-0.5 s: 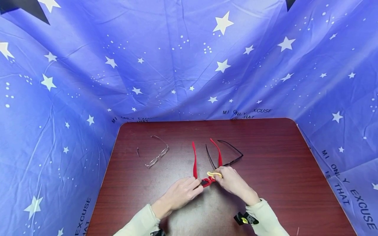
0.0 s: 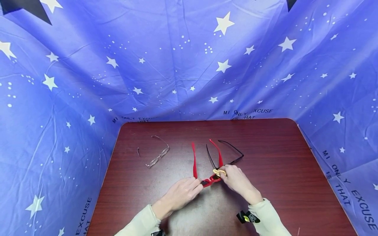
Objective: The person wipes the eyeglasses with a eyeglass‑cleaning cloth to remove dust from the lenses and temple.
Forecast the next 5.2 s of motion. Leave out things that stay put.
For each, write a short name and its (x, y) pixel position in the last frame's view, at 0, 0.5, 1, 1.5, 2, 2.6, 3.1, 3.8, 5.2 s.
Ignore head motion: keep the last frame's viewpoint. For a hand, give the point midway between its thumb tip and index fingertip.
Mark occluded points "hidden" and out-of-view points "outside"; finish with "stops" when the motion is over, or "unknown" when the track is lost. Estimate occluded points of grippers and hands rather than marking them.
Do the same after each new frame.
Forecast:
red sunglasses: (210, 180) (208, 172) (203, 158) (192, 150) (185, 149) (184, 147) (183, 147) (185, 149) (199, 164)
yellow cleaning cloth: (219, 172) (227, 158) (224, 164) (212, 170) (209, 169) (210, 166) (214, 164) (208, 168) (209, 177)
left hand: (205, 189) (204, 181) (201, 175) (200, 169) (197, 163) (194, 162) (193, 162) (193, 164) (200, 183)
right hand: (224, 174) (231, 156) (231, 163) (217, 169) (212, 167) (214, 163) (217, 161) (211, 166) (210, 173)

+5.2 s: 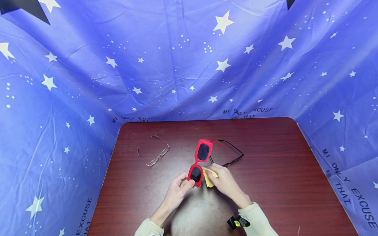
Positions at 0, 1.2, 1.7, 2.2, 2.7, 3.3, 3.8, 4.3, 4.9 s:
red sunglasses: (199, 163) (202, 164) (201, 163) (201, 162) (205, 166) (207, 169) (202, 167) (198, 169) (201, 167)
yellow cleaning cloth: (209, 176) (211, 178) (209, 182) (216, 165) (226, 151) (227, 148) (230, 149) (232, 147) (219, 162)
right hand: (210, 172) (210, 173) (206, 177) (218, 162) (228, 149) (233, 147) (235, 147) (236, 144) (217, 157)

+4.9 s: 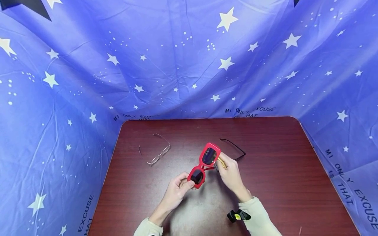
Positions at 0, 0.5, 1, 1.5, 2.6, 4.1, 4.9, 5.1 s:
red sunglasses: (203, 167) (205, 165) (202, 161) (201, 162) (198, 159) (194, 164) stops
yellow cleaning cloth: (221, 162) (213, 169) (209, 172) (211, 168) (204, 177) (224, 178) (236, 178) (238, 178)
left hand: (200, 184) (201, 182) (200, 178) (199, 179) (196, 177) (190, 173) (221, 167) (225, 168)
right hand: (219, 156) (219, 156) (212, 162) (216, 157) (207, 168) (233, 173) (247, 173) (249, 173)

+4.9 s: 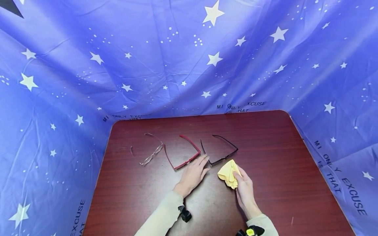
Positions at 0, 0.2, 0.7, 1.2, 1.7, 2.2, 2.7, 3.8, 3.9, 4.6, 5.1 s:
black sunglasses: (224, 157) (224, 157) (225, 159) (229, 157) (221, 156) (211, 156) (207, 157) (205, 156) stops
yellow cleaning cloth: (229, 174) (231, 174) (232, 172) (235, 165) (216, 169) (211, 166) (201, 175) (209, 165) (207, 168) (208, 165) (205, 170)
left hand: (214, 164) (218, 165) (221, 168) (223, 168) (215, 170) (206, 174) (202, 175) stops
right hand: (239, 169) (242, 169) (244, 167) (243, 158) (220, 164) (214, 163) (204, 171) (211, 162) (209, 164) (210, 162) (207, 165)

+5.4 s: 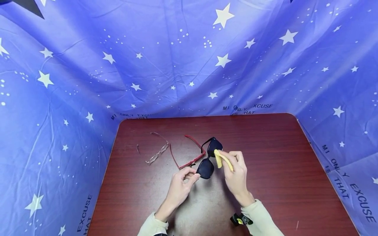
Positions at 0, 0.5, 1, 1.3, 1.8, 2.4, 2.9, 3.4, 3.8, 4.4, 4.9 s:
black sunglasses: (210, 158) (211, 161) (211, 162) (211, 162) (211, 163) (211, 161) (210, 164) (211, 161) (213, 168) (214, 172) (216, 175)
yellow cleaning cloth: (223, 159) (224, 154) (224, 152) (223, 154) (224, 153) (215, 163) (224, 155) (214, 161) (209, 172) (207, 180) (207, 177)
left hand: (205, 176) (204, 178) (205, 180) (204, 179) (204, 180) (203, 179) (202, 181) (202, 177) (204, 180) (205, 183) (205, 186)
right hand: (226, 156) (226, 150) (226, 149) (225, 150) (226, 149) (219, 159) (226, 152) (217, 158) (209, 168) (205, 176) (207, 176)

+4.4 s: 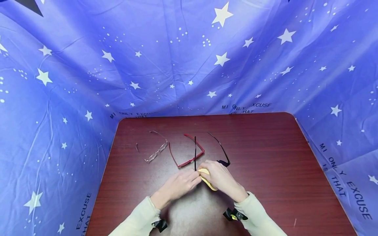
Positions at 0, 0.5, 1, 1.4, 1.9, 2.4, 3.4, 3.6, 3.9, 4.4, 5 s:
yellow cleaning cloth: (206, 178) (206, 175) (206, 177) (208, 174) (206, 177) (207, 172) (206, 175) (206, 175) (208, 173) (209, 177) (218, 171)
right hand: (204, 174) (206, 174) (205, 175) (208, 172) (204, 174) (208, 170) (205, 173) (205, 174) (209, 171) (206, 174) (221, 167)

